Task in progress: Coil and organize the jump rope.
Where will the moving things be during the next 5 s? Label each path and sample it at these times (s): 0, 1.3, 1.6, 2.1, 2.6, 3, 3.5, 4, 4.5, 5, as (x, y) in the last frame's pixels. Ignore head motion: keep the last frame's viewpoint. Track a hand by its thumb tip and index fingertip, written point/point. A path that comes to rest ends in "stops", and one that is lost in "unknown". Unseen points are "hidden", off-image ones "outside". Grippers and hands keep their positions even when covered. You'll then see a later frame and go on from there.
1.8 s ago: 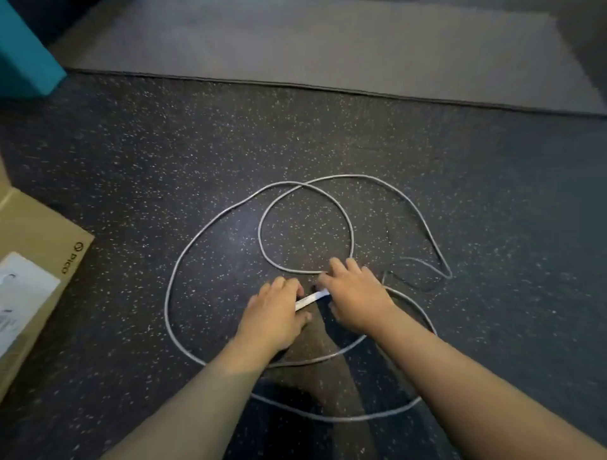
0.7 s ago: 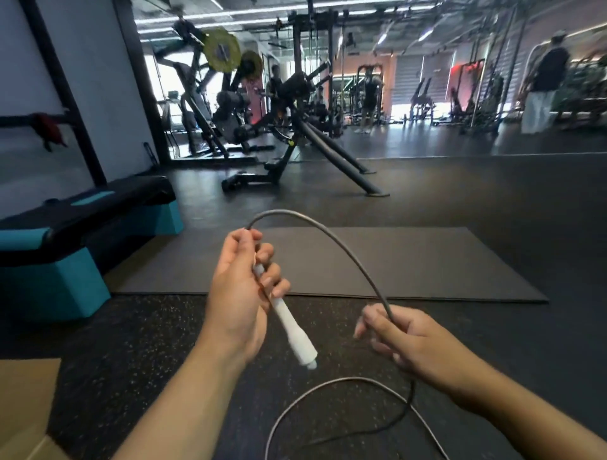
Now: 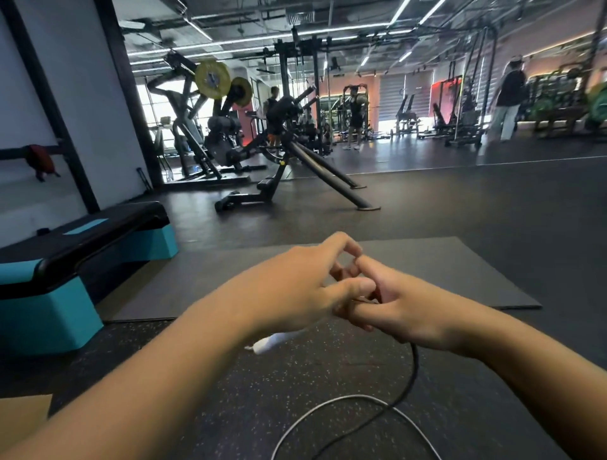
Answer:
gray jump rope with white handle: (346, 308) (344, 245) (353, 269) (364, 292) (352, 192) (347, 181) (371, 248) (386, 278) (383, 309) (279, 274)
left hand: (372, 287)/(364, 266) (282, 219)/(291, 222) (330, 273)/(325, 258) (406, 206)/(378, 255) (279, 128)/(293, 164) (295, 195)/(318, 203) (348, 245)/(330, 159) (348, 219)/(356, 224) (397, 263)/(380, 275) (294, 253)/(272, 251)
right hand: (339, 307)/(341, 294) (404, 235)/(402, 268) (387, 224)/(398, 257) (395, 221)/(399, 250) (426, 232)/(427, 262) (356, 256)/(353, 225) (379, 222)/(391, 248) (382, 248)/(393, 269) (388, 243)/(401, 270) (465, 236)/(524, 251)

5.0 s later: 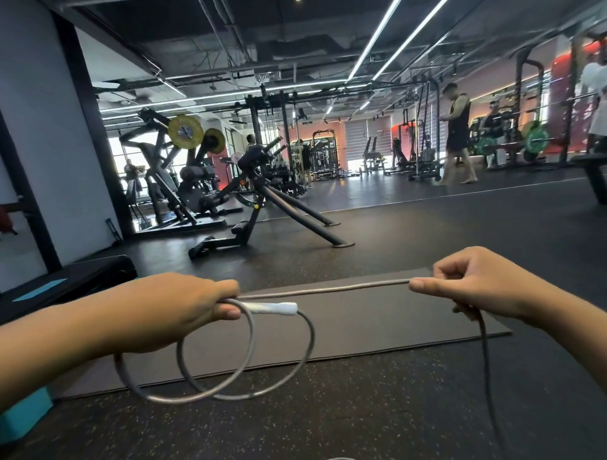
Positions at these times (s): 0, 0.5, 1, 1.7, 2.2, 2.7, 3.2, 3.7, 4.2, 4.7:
gray jump rope with white handle: (232, 341) (303, 246) (298, 247) (323, 273) (355, 327) (364, 331) (296, 305) (297, 230) (305, 218) (303, 225)
left hand: (247, 317)/(227, 315) (273, 249)/(293, 263) (320, 266)/(342, 264) (299, 271)/(315, 267) (321, 277)/(361, 196) (341, 302)/(345, 298) (301, 272)/(284, 279) (270, 226)/(282, 243) (321, 231)/(351, 227) (312, 236)/(320, 247)
right hand: (409, 286)/(464, 296) (353, 251)/(315, 272) (326, 260)/(326, 278) (340, 239)/(345, 261) (331, 272)/(355, 294) (346, 302)/(351, 305) (356, 236)/(388, 252) (361, 223)/(342, 240) (330, 229)/(325, 245) (331, 203)/(329, 221)

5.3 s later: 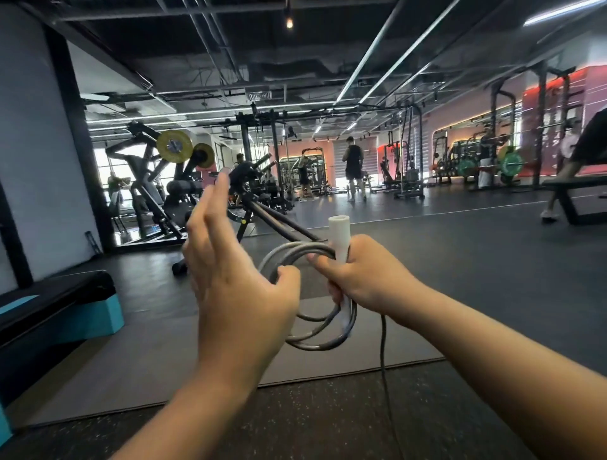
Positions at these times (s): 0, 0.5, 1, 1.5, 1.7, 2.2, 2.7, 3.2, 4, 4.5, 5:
gray jump rope with white handle: (321, 294) (324, 323) (341, 327) (257, 320) (233, 293) (286, 241) (290, 255) (298, 248) (311, 315) (315, 320) (311, 332)
left hand: (298, 264)/(268, 188) (308, 266)/(305, 260) (315, 279)/(312, 278) (251, 276)/(247, 279) (206, 263)/(203, 271) (284, 251)/(306, 277) (308, 256)/(336, 269) (296, 257)/(315, 260) (300, 266)/(342, 190) (300, 269)/(304, 265) (298, 281)/(290, 280)
right hand: (310, 257)/(328, 289) (320, 291)/(325, 288) (319, 292)/(330, 286) (342, 272)/(386, 277) (348, 254)/(384, 279) (273, 287)/(275, 278) (306, 267)/(297, 270) (316, 246)/(326, 260) (305, 275)/(312, 299) (310, 296)/(316, 295) (308, 278)/(325, 294)

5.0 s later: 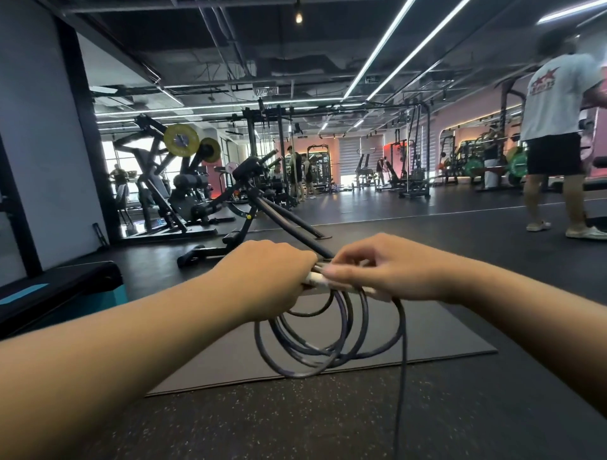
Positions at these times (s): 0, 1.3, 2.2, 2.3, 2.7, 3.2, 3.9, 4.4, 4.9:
gray jump rope with white handle: (322, 324) (318, 237) (290, 232) (289, 232) (307, 259) (349, 332) (341, 317) (260, 337) (291, 245)
left hand: (310, 274)/(302, 273) (313, 241)/(337, 260) (276, 238)/(298, 248) (276, 242)/(308, 248) (324, 269)/(342, 285) (333, 285)/(378, 214) (313, 260)/(328, 248) (263, 289)/(251, 294) (287, 246)/(287, 254)
right hand: (322, 271)/(337, 288) (316, 266)/(302, 278) (308, 252)/(308, 256) (302, 261)/(307, 262) (330, 254)/(322, 281) (331, 264)/(331, 237) (316, 283)/(329, 289) (383, 266)/(428, 277) (356, 272)/(334, 257)

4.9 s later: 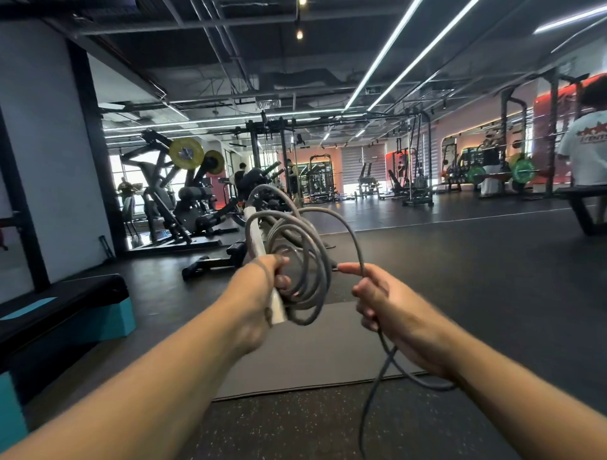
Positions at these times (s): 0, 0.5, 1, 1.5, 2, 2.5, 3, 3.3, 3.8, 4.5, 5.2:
gray jump rope with white handle: (292, 261) (304, 247) (324, 284) (337, 325) (357, 344) (330, 347) (319, 282) (321, 256) (323, 278) (320, 307) (320, 310)
left hand: (289, 262)/(289, 269) (312, 255)/(347, 268) (318, 275)/(235, 186) (346, 303)/(345, 290) (355, 298)/(366, 298) (360, 297)/(355, 294) (288, 235)/(285, 244) (279, 237)/(292, 251) (283, 290)/(286, 300) (334, 308)/(338, 290) (347, 251)/(310, 279)
right hand: (354, 288)/(335, 272) (319, 271)/(318, 276) (349, 277)/(365, 291) (338, 296)/(359, 294) (348, 275)/(368, 263) (351, 253)/(352, 266) (367, 263)/(362, 291) (316, 276)/(315, 276) (329, 270)/(330, 301) (320, 283)/(332, 302) (369, 275)/(393, 300)

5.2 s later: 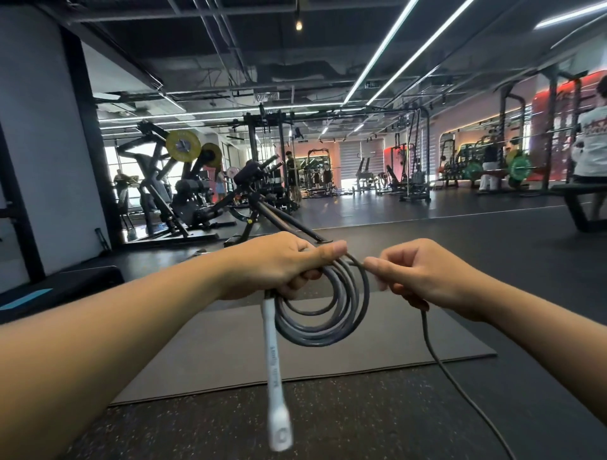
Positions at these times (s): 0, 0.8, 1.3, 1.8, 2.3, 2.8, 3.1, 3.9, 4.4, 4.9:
gray jump rope with white handle: (318, 299) (294, 194) (293, 243) (335, 288) (333, 311) (321, 313) (289, 294) (322, 213) (331, 282) (337, 307)
left hand: (344, 241)/(308, 268) (239, 185)/(279, 210) (316, 258)/(272, 273) (326, 248)/(332, 142) (330, 284)/(326, 289) (339, 272)/(305, 291) (300, 245)/(281, 267) (301, 217)/(337, 233) (330, 257)/(296, 145) (338, 278)/(332, 262)
right hand: (366, 265)/(389, 290) (317, 269)/(308, 274) (320, 240)/(325, 269) (324, 250)/(342, 265) (327, 278)/(338, 266) (361, 245)/(369, 273) (388, 243)/(426, 261) (310, 244)/(304, 247) (331, 264)/(340, 278) (330, 286)/(332, 275)

